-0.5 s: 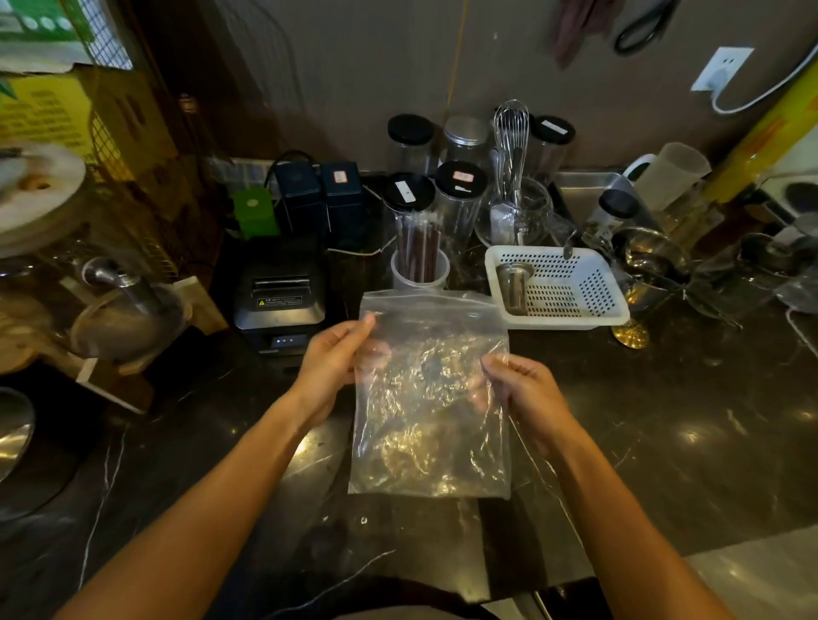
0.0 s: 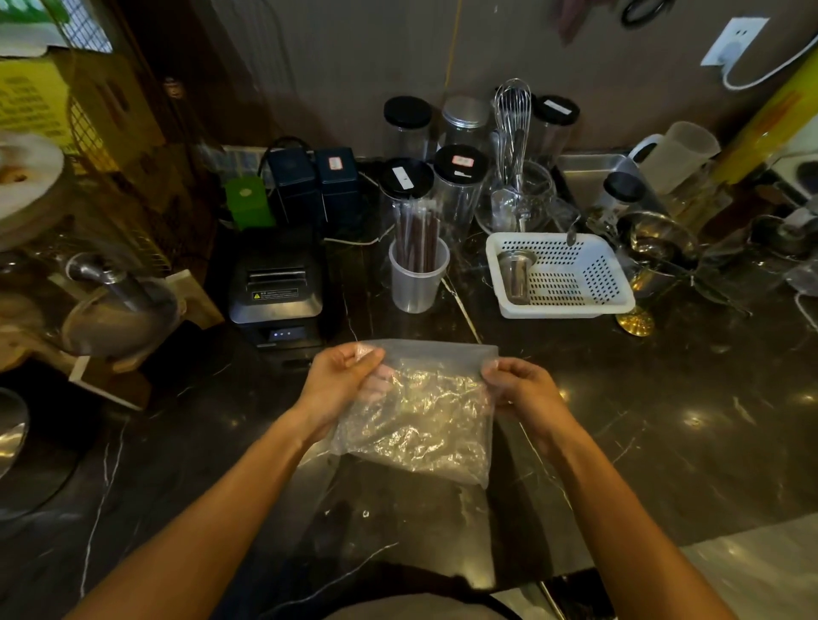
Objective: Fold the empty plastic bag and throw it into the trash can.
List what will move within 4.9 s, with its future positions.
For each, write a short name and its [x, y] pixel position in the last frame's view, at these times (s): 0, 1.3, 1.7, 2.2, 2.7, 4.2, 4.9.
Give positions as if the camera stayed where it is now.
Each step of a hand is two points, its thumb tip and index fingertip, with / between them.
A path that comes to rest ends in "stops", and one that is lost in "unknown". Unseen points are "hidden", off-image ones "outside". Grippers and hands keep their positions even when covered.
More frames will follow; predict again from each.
clear plastic zip bag: [419, 409] [433, 380] [439, 386] [432, 416] [448, 384] [505, 419] [491, 415]
left hand: [380, 356]/[386, 363] [380, 347]/[386, 338] [403, 385]/[408, 368] [418, 385]/[425, 371] [413, 378]/[416, 369] [456, 394]/[466, 405] [470, 414]/[464, 400]
right hand: [482, 371]/[478, 368] [481, 361]/[477, 352] [479, 376]/[478, 355] [461, 395]/[457, 375] [469, 379]/[463, 378] [561, 389]/[531, 387] [523, 418]/[515, 412]

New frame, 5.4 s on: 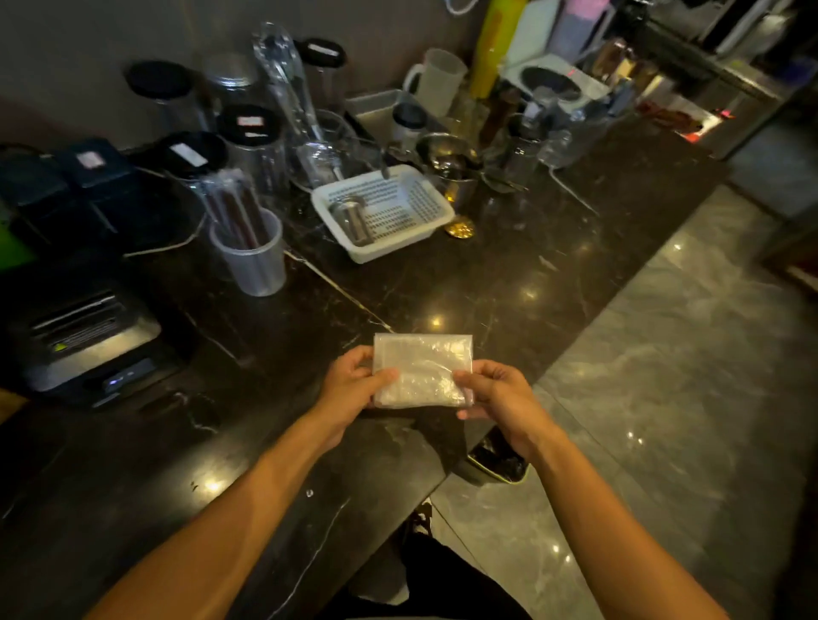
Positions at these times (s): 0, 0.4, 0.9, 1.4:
clear plastic zip bag: [422, 371] [545, 379] [607, 414] [539, 435]
left hand: [398, 373]/[396, 355] [515, 385]/[518, 364] [580, 418]/[577, 410] [521, 437]/[517, 431]
right hand: [460, 377]/[457, 378] [582, 402]/[578, 395] [636, 442]/[634, 435] [560, 458]/[558, 452]

